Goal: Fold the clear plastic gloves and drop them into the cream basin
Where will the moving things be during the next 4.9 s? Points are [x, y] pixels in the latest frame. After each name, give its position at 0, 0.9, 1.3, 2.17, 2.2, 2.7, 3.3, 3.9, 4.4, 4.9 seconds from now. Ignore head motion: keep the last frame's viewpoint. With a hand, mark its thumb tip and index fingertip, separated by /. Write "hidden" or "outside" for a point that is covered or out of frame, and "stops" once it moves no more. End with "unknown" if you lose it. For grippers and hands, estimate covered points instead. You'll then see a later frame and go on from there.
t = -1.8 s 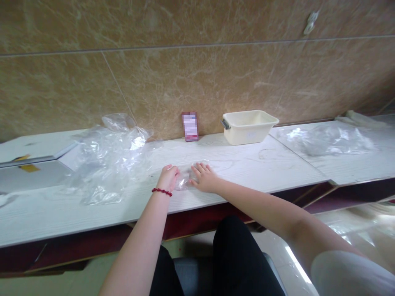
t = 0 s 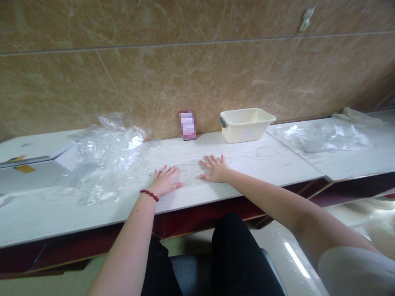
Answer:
clear plastic glove: [189, 171] [205, 172] [202, 173] [172, 175] [173, 176] [178, 179] [178, 181] [177, 178] [179, 174] [179, 173]
left hand: [182, 182]/[179, 169] [199, 181]/[200, 171] [205, 186]/[200, 170] [161, 168]/[166, 162] [161, 168]/[166, 163] [167, 173]/[170, 166] [168, 176]/[172, 169] [168, 177]/[172, 172] [168, 183]/[171, 175] [158, 169]/[164, 162]

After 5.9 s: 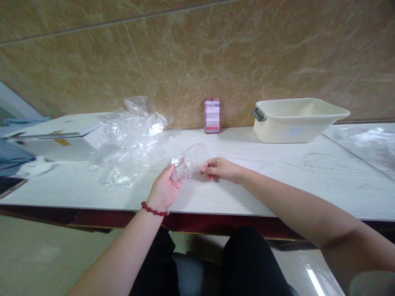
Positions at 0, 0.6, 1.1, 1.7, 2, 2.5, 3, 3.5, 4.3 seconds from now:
clear plastic glove: [192, 162] [192, 163] [193, 170] [196, 172] [196, 171] [198, 165] [196, 169] [204, 173] hidden
left hand: [175, 165]/[179, 160] [176, 166]/[180, 162] [188, 176]/[185, 164] [193, 182]/[192, 169] [188, 184]/[190, 169] [182, 181]/[187, 164] [186, 180]/[188, 164] [195, 188]/[197, 168] unknown
right hand: [201, 171]/[203, 173] [203, 166]/[210, 161] [206, 165]/[211, 160] [206, 167]/[211, 161] [207, 168]/[212, 162] [213, 148]/[207, 155] [204, 169]/[203, 162] [209, 157]/[207, 154] [220, 146]/[217, 149]

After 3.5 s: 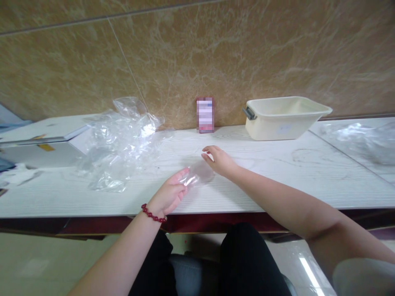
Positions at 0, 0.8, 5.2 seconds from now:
right hand: [202, 157]/[201, 154] [213, 145]/[210, 149] [266, 90]/[270, 94]

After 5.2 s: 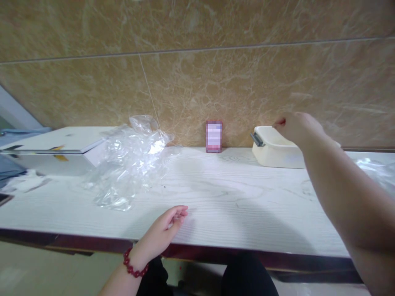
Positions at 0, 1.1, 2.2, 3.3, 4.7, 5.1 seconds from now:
clear plastic glove: [115, 197] [115, 197] [192, 207] [215, 224] [218, 151] [236, 179]
left hand: [183, 218]/[187, 210] [131, 202]/[133, 193] [180, 202]/[188, 204] [180, 214]/[185, 207] [196, 141]/[198, 136] [217, 208]/[223, 187]
right hand: [275, 124]/[279, 127] [203, 184]/[201, 186] [201, 195]/[202, 196] [232, 182]/[228, 178] [236, 151]/[234, 147] [226, 200]/[221, 195]

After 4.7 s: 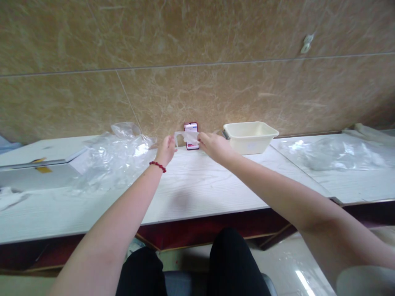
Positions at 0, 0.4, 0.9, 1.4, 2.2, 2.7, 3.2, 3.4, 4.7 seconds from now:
clear plastic glove: [186, 144] [203, 164] [206, 170] [205, 171] [204, 174] [204, 176] [204, 175] [203, 175] [201, 172]
left hand: [173, 139]/[175, 136] [195, 189]/[197, 173] [201, 186]/[205, 184] [192, 177]/[196, 180] [189, 183]/[191, 178] [189, 183]/[192, 178] [191, 185]/[193, 181] [190, 184]/[192, 181] [192, 180]/[196, 180]
right hand: [199, 142]/[199, 141] [201, 183]/[198, 180] [213, 177]/[215, 162] [219, 166]/[216, 164] [225, 165]/[218, 161] [227, 167]/[219, 162] [220, 165]/[219, 162] [219, 164]/[218, 162] [213, 176]/[207, 174]

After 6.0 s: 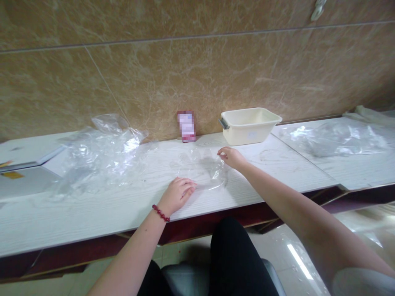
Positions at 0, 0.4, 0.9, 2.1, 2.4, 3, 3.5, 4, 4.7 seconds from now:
clear plastic glove: [207, 170] [212, 170] [213, 169] [212, 171] [213, 171] [212, 171] [212, 171] [202, 168] [187, 164]
left hand: [194, 191]/[198, 188] [214, 175]/[213, 166] [222, 178]/[215, 164] [208, 172]/[208, 163] [206, 172]/[207, 165] [206, 173]/[207, 166] [211, 173]/[211, 167] [184, 162]/[183, 157] [176, 161]/[175, 161]
right hand: [222, 156]/[218, 156] [230, 158]/[222, 154] [222, 167]/[224, 148] [223, 166]/[218, 165] [221, 169]/[216, 168] [220, 171]/[214, 169] [220, 173]/[214, 168] [219, 174]/[216, 168] [190, 160]/[188, 160]

